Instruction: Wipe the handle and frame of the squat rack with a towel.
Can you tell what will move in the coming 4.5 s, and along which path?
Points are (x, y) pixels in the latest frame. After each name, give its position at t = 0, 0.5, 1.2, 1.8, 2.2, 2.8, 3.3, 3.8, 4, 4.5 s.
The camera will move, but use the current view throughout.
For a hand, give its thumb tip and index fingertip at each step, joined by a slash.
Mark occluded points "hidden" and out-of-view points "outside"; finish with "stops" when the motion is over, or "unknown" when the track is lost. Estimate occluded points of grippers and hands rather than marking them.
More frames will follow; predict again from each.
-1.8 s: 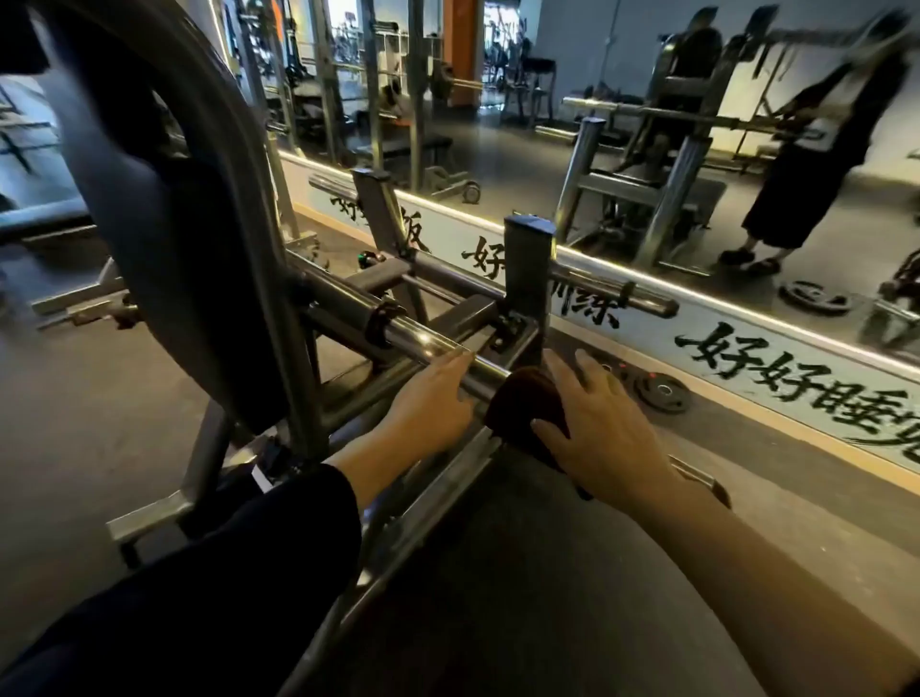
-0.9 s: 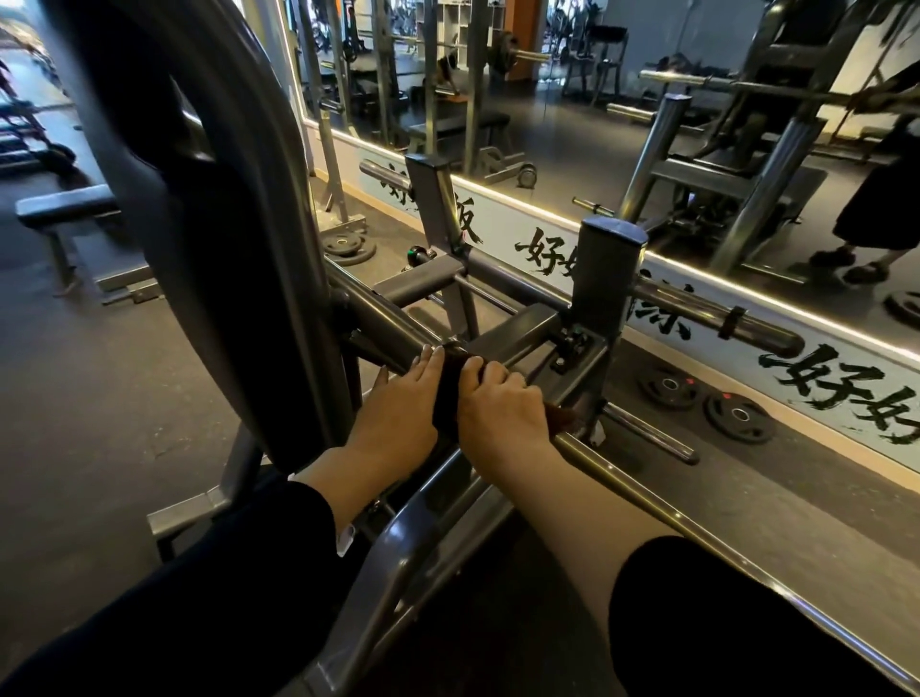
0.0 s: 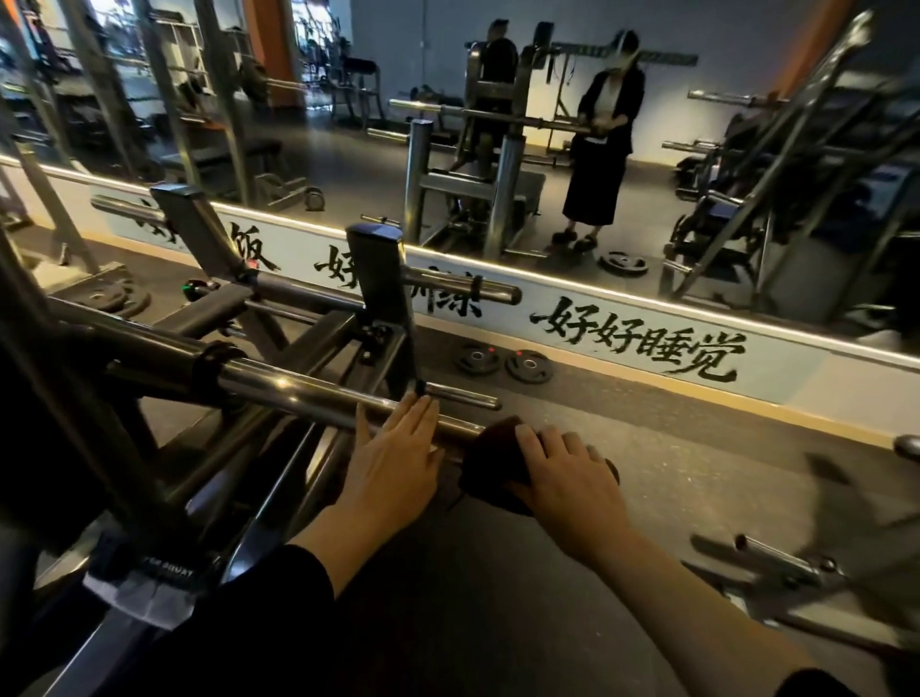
dark maroon towel: (494, 463) (477, 457) (352, 435) (276, 406) (416, 450) (508, 466) (371, 402) (287, 374) (188, 319) (137, 311)
left hand: (441, 436)/(437, 385) (424, 443)/(427, 386) (320, 438)/(318, 434) (265, 397)/(254, 405) (433, 454)/(425, 450) (455, 458)/(460, 410) (331, 431)/(339, 385) (210, 408)/(198, 350) (181, 403)/(143, 344) (152, 366)/(115, 319)
right hand: (506, 476)/(513, 417) (491, 475)/(501, 428) (421, 428)/(422, 385) (396, 452)/(410, 390) (421, 464)/(419, 384) (526, 487)/(519, 441) (375, 452)/(386, 376) (292, 421)/(293, 365) (193, 356)/(197, 310) (121, 327)/(131, 333)

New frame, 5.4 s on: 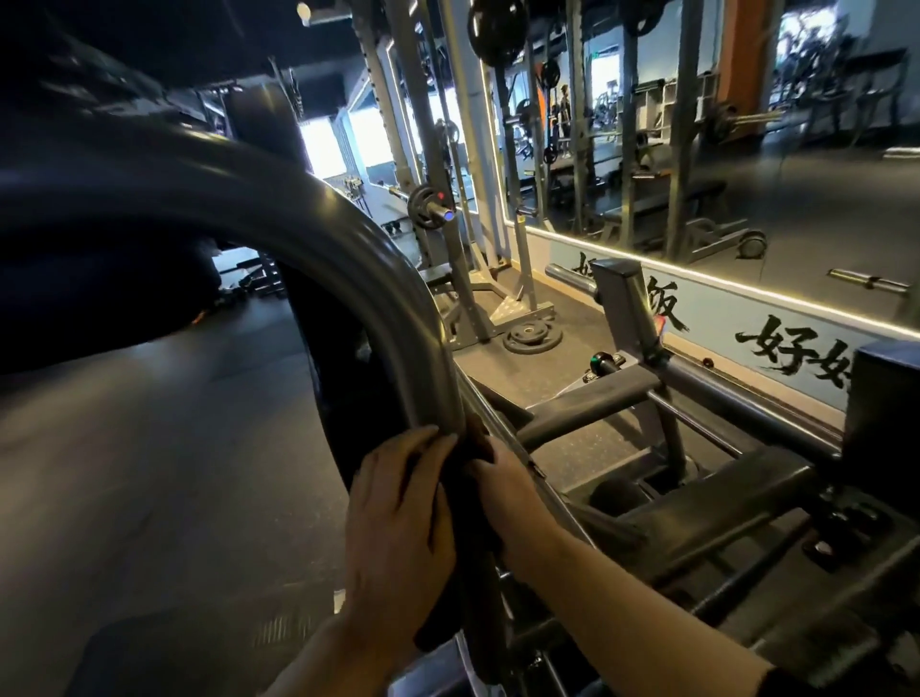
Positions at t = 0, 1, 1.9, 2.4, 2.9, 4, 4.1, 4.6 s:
dark maroon towel: (471, 448) (443, 301) (204, 75) (189, 71) outside outside outside hidden
left hand: (448, 483)/(446, 435) (343, 359)/(343, 268) (98, 200)/(39, 85) (51, 195)/outside outside outside unknown
right hand: (453, 458)/(442, 446) (423, 317)/(443, 281) (186, 113)/(215, 103) (177, 85)/(210, 121) outside outside outside unknown

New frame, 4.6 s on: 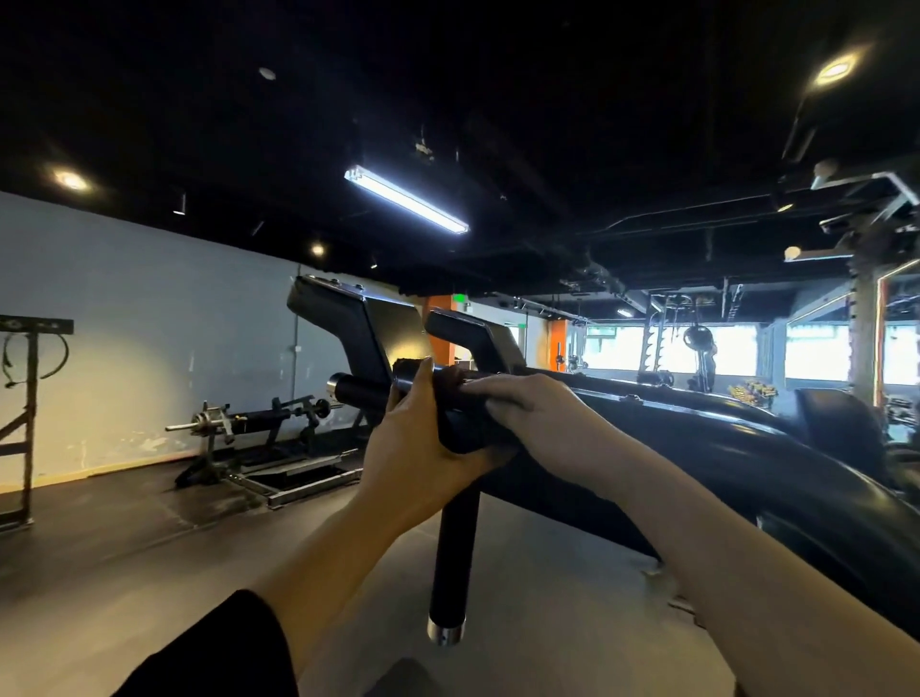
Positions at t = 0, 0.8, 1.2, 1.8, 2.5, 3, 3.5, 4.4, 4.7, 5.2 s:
dark maroon towel: (454, 384) (515, 364) (480, 359) (437, 355) (409, 312) (383, 301) (400, 312) (357, 285) (345, 278) (393, 290)
left hand: (519, 451)/(466, 370) (445, 371)/(447, 338) (449, 370)/(434, 333) (426, 378)/(435, 363) (388, 354)/(370, 302) (386, 336)/(374, 316) (378, 346)/(379, 319) (384, 328)/(350, 288) (383, 329)/(349, 283) (385, 328)/(355, 290)
right hand: (489, 397)/(456, 383) (523, 374)/(520, 380) (488, 368)/(477, 368) (441, 364)/(433, 363) (409, 325)/(405, 303) (395, 343)/(399, 319) (387, 331)/(387, 322) (362, 282)/(353, 288) (359, 279)/(340, 282) (373, 306)/(384, 284)

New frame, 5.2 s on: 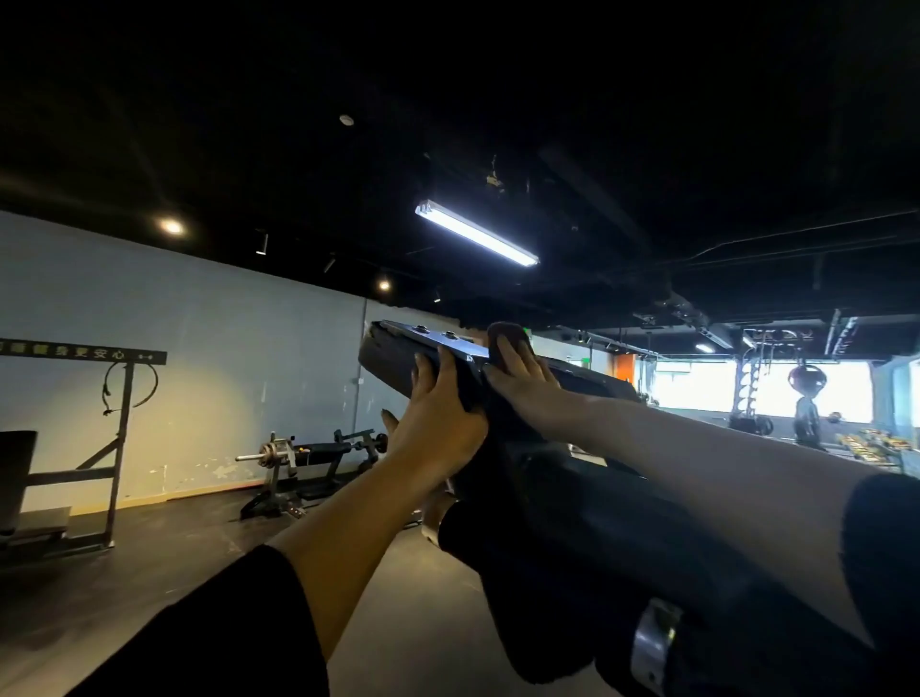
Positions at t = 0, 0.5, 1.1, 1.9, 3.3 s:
dark maroon towel: (506, 341) (602, 458) (820, 661) hidden hidden
left hand: (499, 398)/(451, 340) (606, 472)/(606, 453) (746, 681)/(794, 608) unknown
right hand: (478, 365)/(490, 331) (594, 468)/(601, 492) outside/(827, 655) unknown

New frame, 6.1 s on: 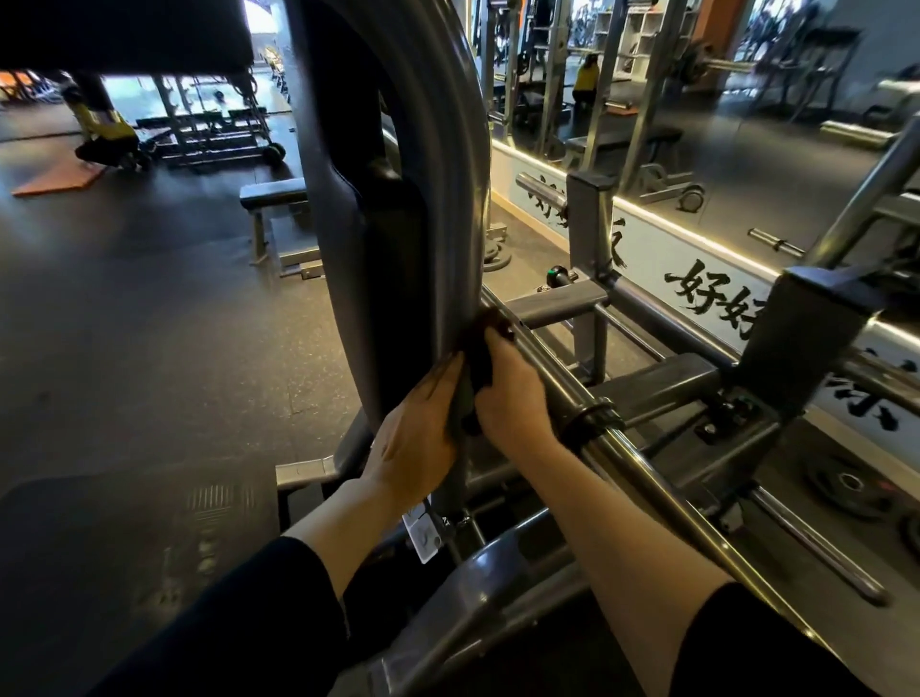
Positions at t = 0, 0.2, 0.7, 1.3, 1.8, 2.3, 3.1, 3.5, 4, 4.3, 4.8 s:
dark maroon towel: (483, 345) (508, 328) (477, 327) (455, 455) (467, 466) (470, 442) (445, 472) (438, 507) (513, 441) (486, 451) (491, 455)
left hand: (448, 413)/(453, 351) (471, 400)/(483, 332) (418, 422)/(427, 367) (411, 473)/(422, 421) (443, 495)/(440, 443) (439, 479)/(441, 447) (413, 483)/(400, 460) (423, 517)/(417, 485) (470, 507)/(474, 472) stops
right hand: (478, 372)/(475, 330) (502, 384)/(487, 334) (457, 356)/(470, 322) (417, 463)/(457, 435) (451, 473)/(455, 446) (457, 463)/(473, 429) (426, 507)/(427, 482) (424, 533)/(421, 505) (521, 450)/(516, 436) (484, 456)/(478, 443) (491, 462)/(482, 447)

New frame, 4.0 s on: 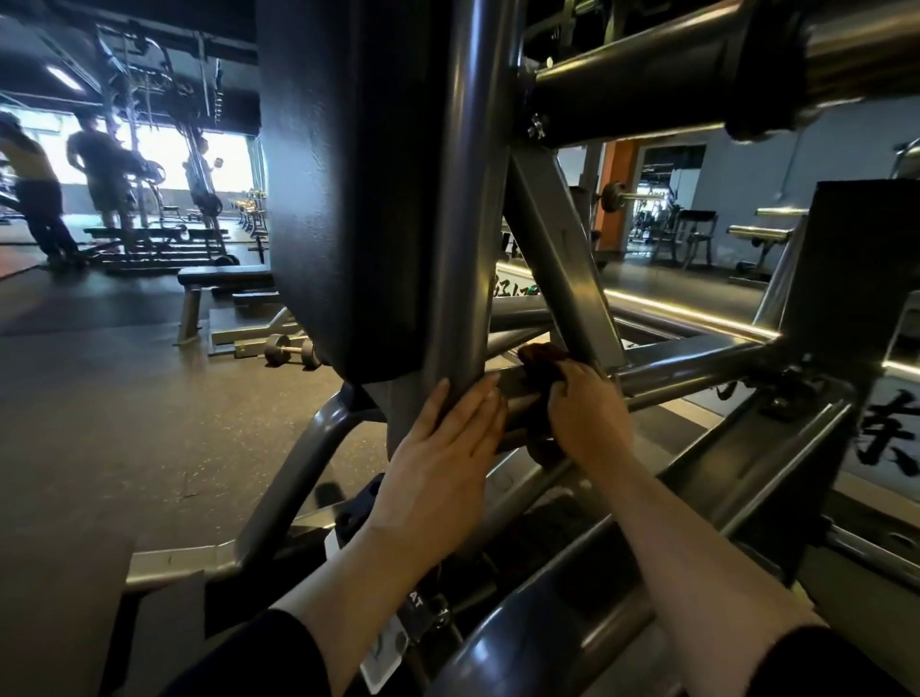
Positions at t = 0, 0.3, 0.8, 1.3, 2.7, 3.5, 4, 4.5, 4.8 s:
dark maroon towel: (540, 377) (506, 374) (514, 381) (546, 264) (593, 353) (496, 341) (397, 503) (382, 446) (389, 413)
left hand: (486, 468)/(489, 407) (496, 465)/(493, 406) (490, 474)/(492, 408) (510, 310)/(497, 264) (514, 310)/(494, 265) (440, 340)/(411, 251) (396, 491)/(392, 458) (395, 457)/(380, 415) (397, 423)/(382, 381)
right hand: (557, 385)/(544, 373) (505, 376)/(490, 368) (516, 390)/(498, 372) (564, 263)/(560, 231) (578, 368)/(604, 332) (486, 348)/(485, 307) (418, 478)/(390, 471) (428, 384)/(492, 341) (431, 387)/(486, 336)

